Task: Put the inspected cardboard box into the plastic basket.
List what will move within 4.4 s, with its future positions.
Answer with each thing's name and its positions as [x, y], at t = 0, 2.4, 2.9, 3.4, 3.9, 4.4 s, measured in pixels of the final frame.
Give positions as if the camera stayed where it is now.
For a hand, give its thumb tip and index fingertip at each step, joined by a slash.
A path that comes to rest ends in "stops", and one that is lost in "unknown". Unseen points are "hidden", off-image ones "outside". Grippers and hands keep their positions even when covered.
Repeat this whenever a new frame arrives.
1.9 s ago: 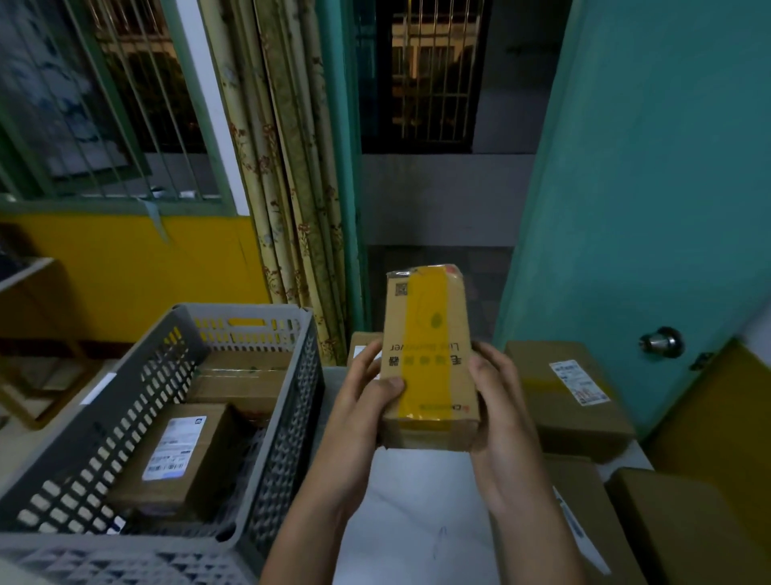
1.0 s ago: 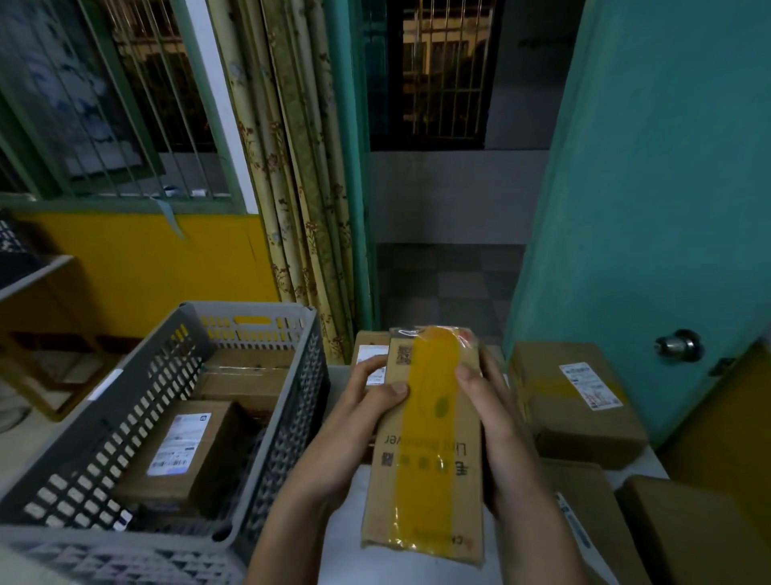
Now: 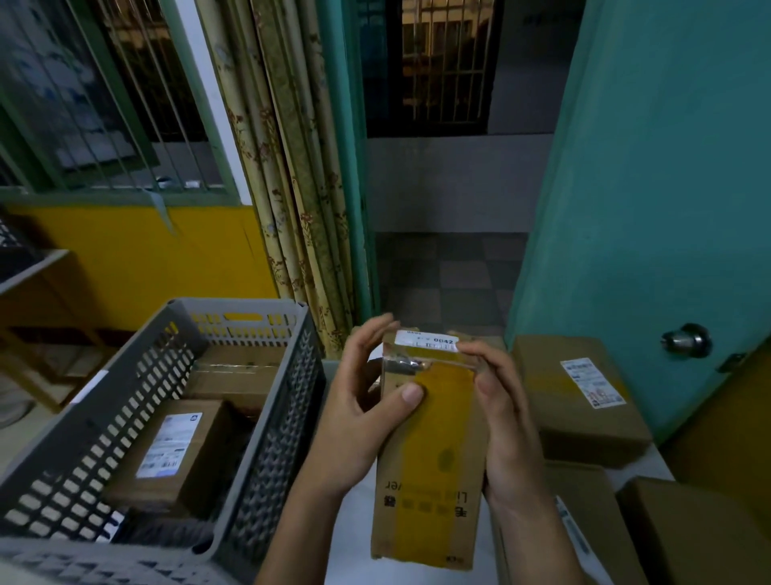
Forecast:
narrow cardboard box with yellow tape: [431, 449] [424, 402] [430, 416] [414, 446] [415, 421] [425, 363]
right hand: [476, 368]/[452, 343] [445, 362]/[459, 340] unknown

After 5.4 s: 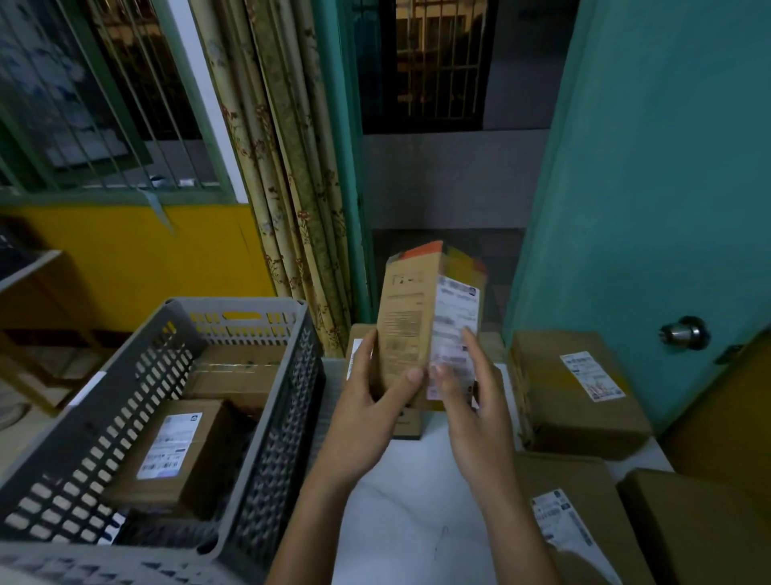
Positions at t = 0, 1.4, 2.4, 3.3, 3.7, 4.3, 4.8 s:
narrow cardboard box with yellow tape: [428, 326] [438, 442] [331, 420] [99, 375] [123, 388] [165, 419] [145, 430]
left hand: [423, 371]/[400, 331] [411, 411]/[412, 381] [339, 372]/[332, 342] [158, 371]/[175, 345] [167, 384]/[186, 372] [196, 421]/[200, 376] [188, 403]/[190, 387]
right hand: [438, 369]/[459, 326] [428, 404]/[452, 352] [369, 371]/[371, 352] [177, 367]/[205, 339] [187, 378]/[213, 355] [214, 414]/[232, 393] [195, 405]/[212, 384]

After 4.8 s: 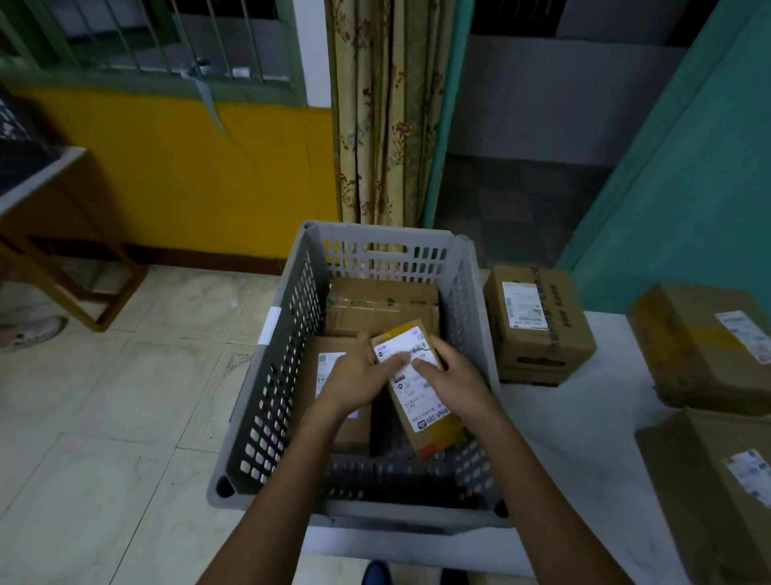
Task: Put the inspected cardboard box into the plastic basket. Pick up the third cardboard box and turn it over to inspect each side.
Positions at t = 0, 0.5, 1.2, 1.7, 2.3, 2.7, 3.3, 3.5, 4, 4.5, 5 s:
narrow cardboard box with yellow tape: [418, 388] [386, 368] [387, 402] [367, 453] [335, 467] [338, 478] [353, 467] stops
left hand: [410, 353]/[386, 332] [350, 347]/[327, 357] [369, 434]/[366, 358] [344, 369]/[343, 352] [332, 362]/[333, 352] [330, 355]/[330, 348] [370, 316]/[353, 265] [403, 303]/[380, 249] [628, 289]/[599, 223] outside outside
right hand: [411, 354]/[414, 331] [415, 351]/[426, 333] [399, 443]/[400, 355] [390, 492]/[383, 424] [349, 483]/[343, 432] [355, 461]/[357, 424] [388, 297]/[402, 260] [421, 281]/[437, 248] [669, 270]/[691, 231] outside outside

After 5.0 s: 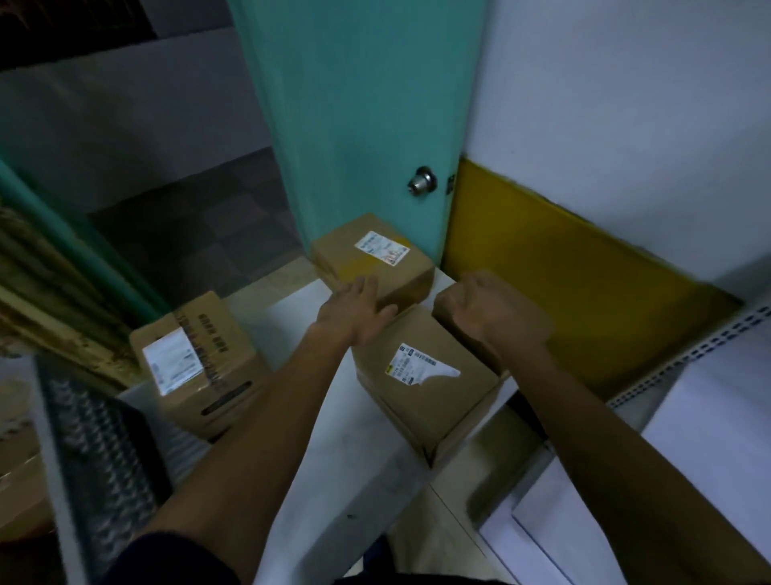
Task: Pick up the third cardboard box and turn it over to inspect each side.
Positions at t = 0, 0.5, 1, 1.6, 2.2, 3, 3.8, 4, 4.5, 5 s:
large cardboard box with torn label: [426, 381] [429, 385] [429, 373] [356, 336] [306, 374] [240, 348] [273, 306] [268, 301] [262, 302] [268, 311]
left hand: [396, 302]/[374, 276] [400, 329]/[375, 313] [398, 326]/[379, 314] [300, 267]/[285, 265] [176, 289]/[162, 281] [56, 429]/[88, 362] [182, 402]/[156, 345] [190, 386]/[154, 330] [224, 379]/[159, 330] [221, 367]/[155, 328]
right hand: [452, 294]/[466, 282] [463, 353]/[486, 359] [458, 357]/[489, 357] [419, 328]/[430, 343] [347, 347]/[341, 300] [267, 363]/[272, 302] [380, 275]/[337, 251] [348, 320]/[341, 261] [327, 331]/[328, 231] [381, 247]/[350, 213]

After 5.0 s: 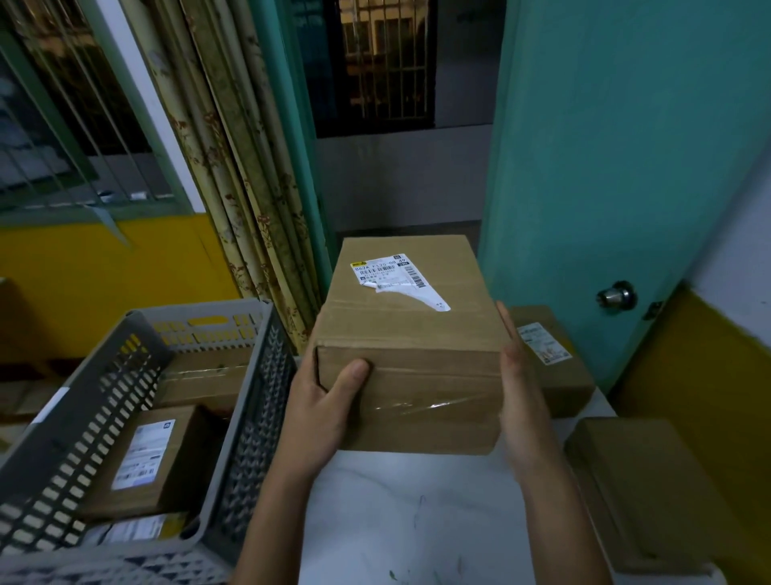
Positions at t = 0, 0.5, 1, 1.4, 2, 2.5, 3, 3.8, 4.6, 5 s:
large cardboard box with torn label: [410, 343] [399, 356] [392, 357] [402, 352] [411, 346] [402, 400] [400, 396] [400, 368] [399, 327] [402, 325]
left hand: [362, 357]/[340, 316] [323, 327]/[330, 312] [333, 335]/[327, 310] [336, 351]/[321, 312] [367, 382]/[342, 312] [358, 352]/[345, 337] [358, 364]/[350, 340] [364, 349]/[339, 310] [359, 365]/[330, 316] [344, 366]/[324, 318]
right hand: [508, 327]/[498, 293] [464, 344]/[474, 306] [448, 340]/[467, 305] [487, 322]/[487, 302] [477, 337]/[485, 317] [439, 364]/[457, 322] [446, 350]/[451, 328] [443, 350]/[457, 311] [444, 363]/[459, 318] [459, 354]/[466, 319]

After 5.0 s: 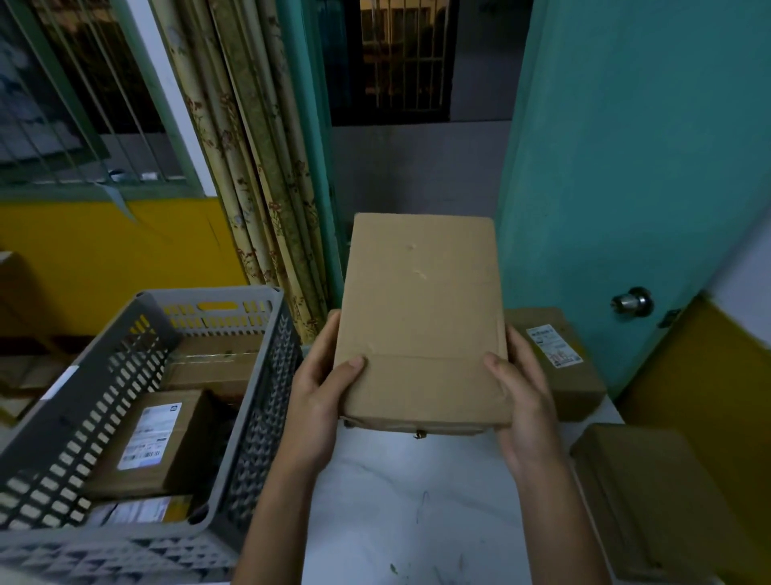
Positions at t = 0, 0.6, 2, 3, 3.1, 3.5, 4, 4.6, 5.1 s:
large cardboard box with torn label: [424, 322] [424, 336] [420, 350] [395, 342] [398, 343] [402, 342] [393, 344] [418, 350] [445, 347]
left hand: [365, 362]/[343, 311] [395, 405]/[359, 317] [370, 364]/[359, 328] [334, 337]/[327, 317] [337, 339]/[331, 317] [341, 339]/[329, 310] [320, 338]/[318, 322] [335, 368]/[306, 301] [396, 361]/[384, 344]
right hand: [481, 356]/[490, 320] [490, 341]/[497, 320] [468, 358]/[476, 324] [464, 357]/[473, 314] [468, 357]/[467, 317] [483, 356]/[476, 326] [493, 347]/[493, 323] [505, 355]/[475, 338] [479, 356]/[500, 317]

